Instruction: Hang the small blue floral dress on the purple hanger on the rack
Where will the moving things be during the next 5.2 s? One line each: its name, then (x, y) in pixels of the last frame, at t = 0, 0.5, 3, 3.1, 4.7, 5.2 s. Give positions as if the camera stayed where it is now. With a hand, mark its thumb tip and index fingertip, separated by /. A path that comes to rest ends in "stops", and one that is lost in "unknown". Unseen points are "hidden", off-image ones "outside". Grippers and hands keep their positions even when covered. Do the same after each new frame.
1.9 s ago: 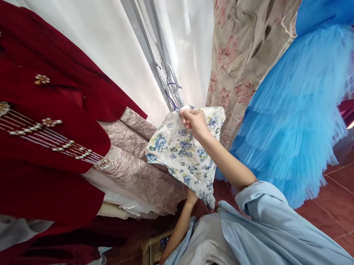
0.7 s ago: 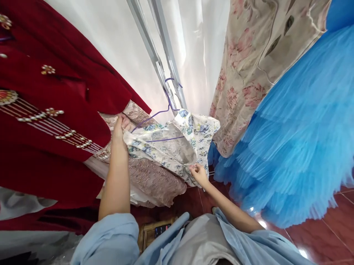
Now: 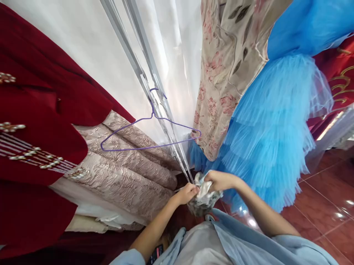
small white dress with blue flowers: (204, 194) (191, 181) hidden hidden (176, 164) (168, 163)
purple wire hanger: (152, 132) (152, 132) hidden hidden (163, 118) (163, 118)
left hand: (198, 189)/(199, 196) (157, 197)/(161, 193) unknown
right hand: (209, 191)/(211, 190) (194, 126)/(193, 131) (200, 248)/(188, 243) (198, 249)/(187, 244) (187, 187)/(193, 193) (159, 117)/(162, 125)

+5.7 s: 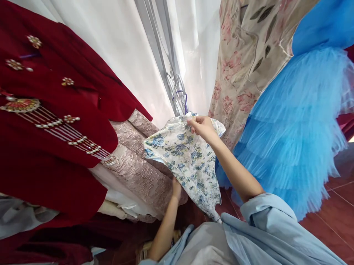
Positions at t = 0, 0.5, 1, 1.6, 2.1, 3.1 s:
small white dress with blue flowers: (188, 155) (193, 152) (196, 153) (185, 146) (190, 153) (228, 187)
left hand: (184, 174)/(185, 172) (185, 124)/(188, 123) (193, 122)/(192, 126) (179, 108)/(175, 110) (153, 138)/(159, 146) (201, 190)/(201, 183)
right hand: (185, 119)/(190, 128) (185, 125)/(188, 130) (188, 126)/(193, 133) (194, 166)/(200, 170) (185, 176)/(186, 169) (243, 171)/(234, 170)

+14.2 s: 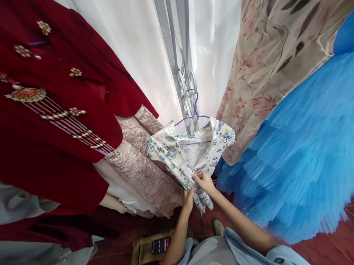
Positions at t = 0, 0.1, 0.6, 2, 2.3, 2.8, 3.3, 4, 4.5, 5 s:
small white dress with blue flowers: (191, 158) (191, 157) (197, 158) (195, 158) (196, 156) (203, 164) (200, 150) (192, 157) (206, 169) (210, 167)
left hand: (193, 186)/(193, 181) (198, 185)/(195, 178) (204, 186)/(202, 180) (211, 197)/(212, 199) (207, 196)/(209, 197) (204, 128)/(203, 132) (202, 116)/(201, 120) (156, 142)/(156, 136) (185, 159)/(186, 157) (174, 150)/(175, 149)
right hand: (192, 175)/(194, 176) (193, 174)/(195, 177) (202, 182)/(206, 186) (196, 143)/(199, 149) (193, 117)/(193, 123) (200, 132)/(203, 139) (200, 152)/(202, 156) (216, 130)/(217, 117) (228, 143)/(230, 143) (230, 136)/(231, 137)

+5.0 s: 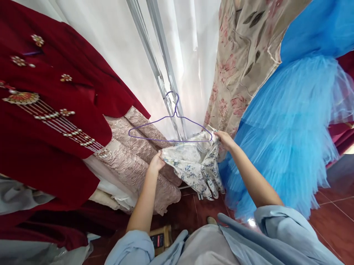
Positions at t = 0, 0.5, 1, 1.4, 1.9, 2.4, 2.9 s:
small white dress with blue flowers: (195, 163) (178, 155) (163, 163) (168, 159) (177, 156) (185, 156) (189, 155)
purple wire hanger: (174, 129) (170, 129) (164, 125) (173, 122) (178, 129) (182, 130) (181, 119)
left hand: (162, 148)/(164, 147) (120, 124)/(144, 127) unknown
right hand: (213, 134)/(214, 135) (208, 133)/(209, 139) (184, 145)/(184, 143) (201, 136)/(199, 136) (209, 133)/(212, 134) (214, 130)/(212, 126) (194, 141)/(193, 126)

